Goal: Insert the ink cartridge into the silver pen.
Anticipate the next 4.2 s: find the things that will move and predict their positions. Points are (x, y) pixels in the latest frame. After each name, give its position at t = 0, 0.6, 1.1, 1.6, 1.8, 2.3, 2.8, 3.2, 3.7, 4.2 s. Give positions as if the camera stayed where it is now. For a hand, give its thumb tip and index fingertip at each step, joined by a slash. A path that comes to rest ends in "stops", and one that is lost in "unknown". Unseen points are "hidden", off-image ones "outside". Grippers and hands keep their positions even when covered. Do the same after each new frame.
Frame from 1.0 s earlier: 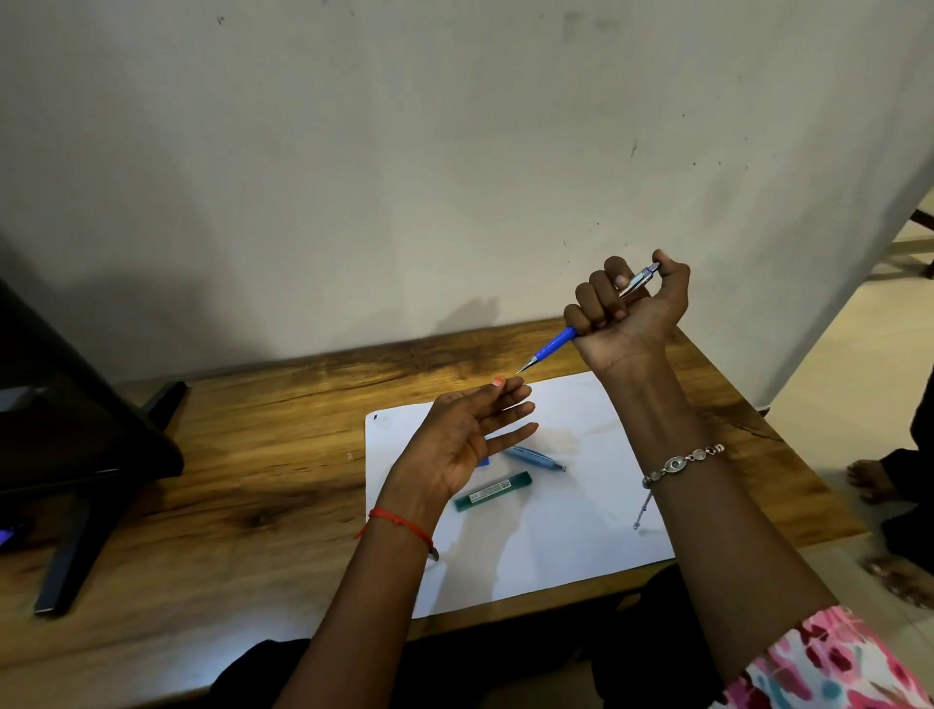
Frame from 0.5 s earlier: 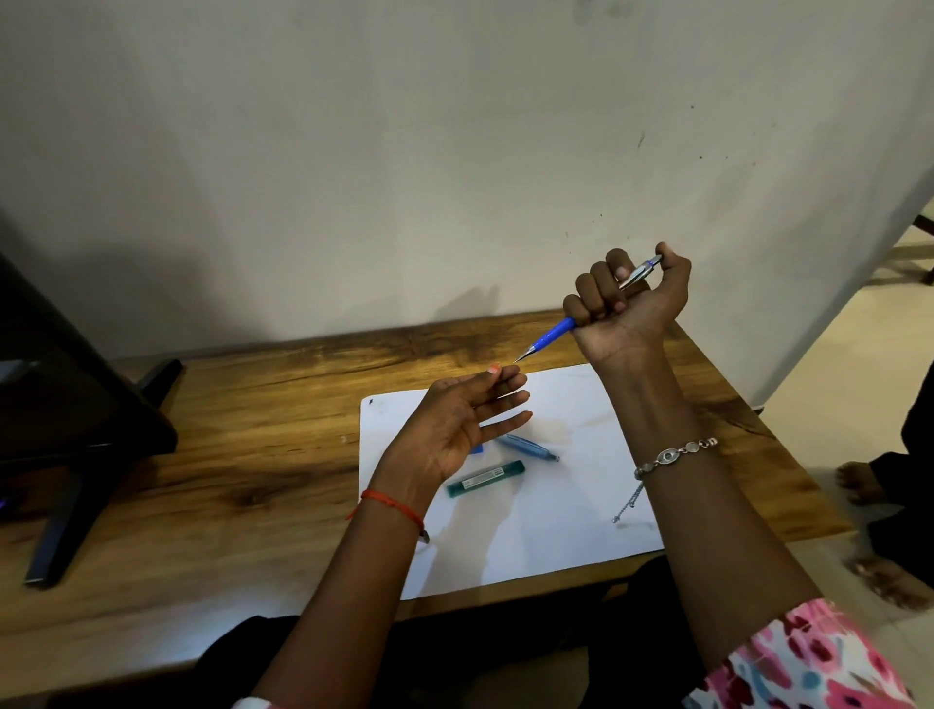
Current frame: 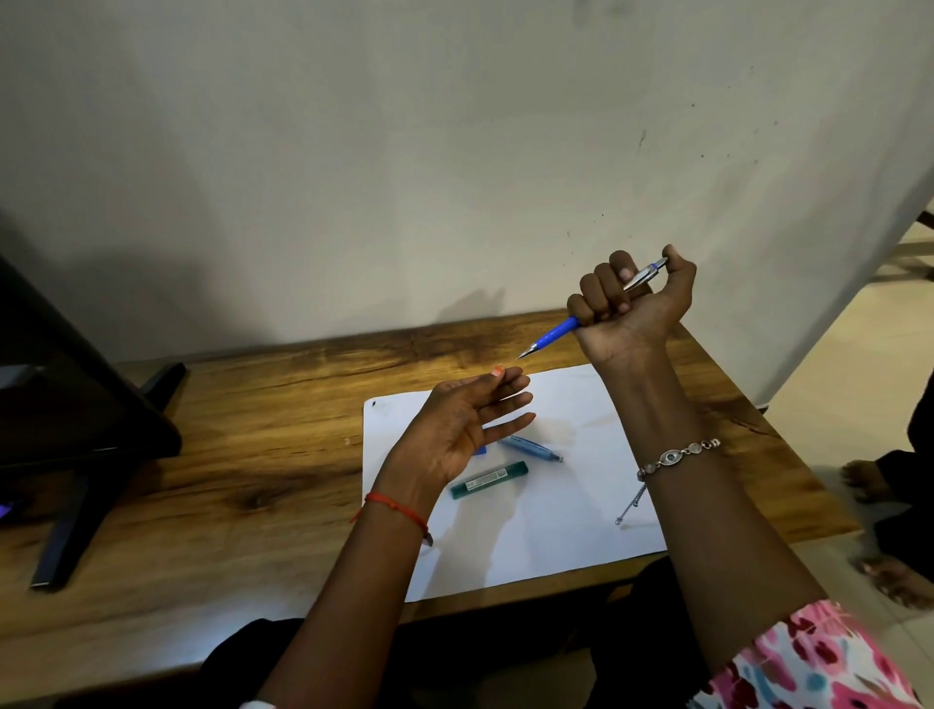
blue and silver pen: (593, 308) (591, 309) (591, 309) (589, 311) (586, 320) (559, 333) (536, 360) (551, 384) (548, 415) (545, 416)
left hand: (504, 370)/(525, 376) (503, 371)/(524, 376) (503, 370)/(524, 377) (506, 370)/(524, 376) (507, 371)/(526, 375) (506, 361)/(513, 354) (471, 359)/(480, 359) (468, 374)/(473, 377) (442, 375)/(444, 378) (445, 385)/(445, 389)
right hand: (654, 251)/(626, 283) (651, 255)/(624, 285) (654, 253)/(622, 285) (658, 263)/(621, 293) (653, 277)/(624, 302) (627, 285)/(601, 322) (539, 369)/(533, 361) (555, 395)/(556, 382) (551, 423)/(556, 412) (544, 424)/(551, 410)

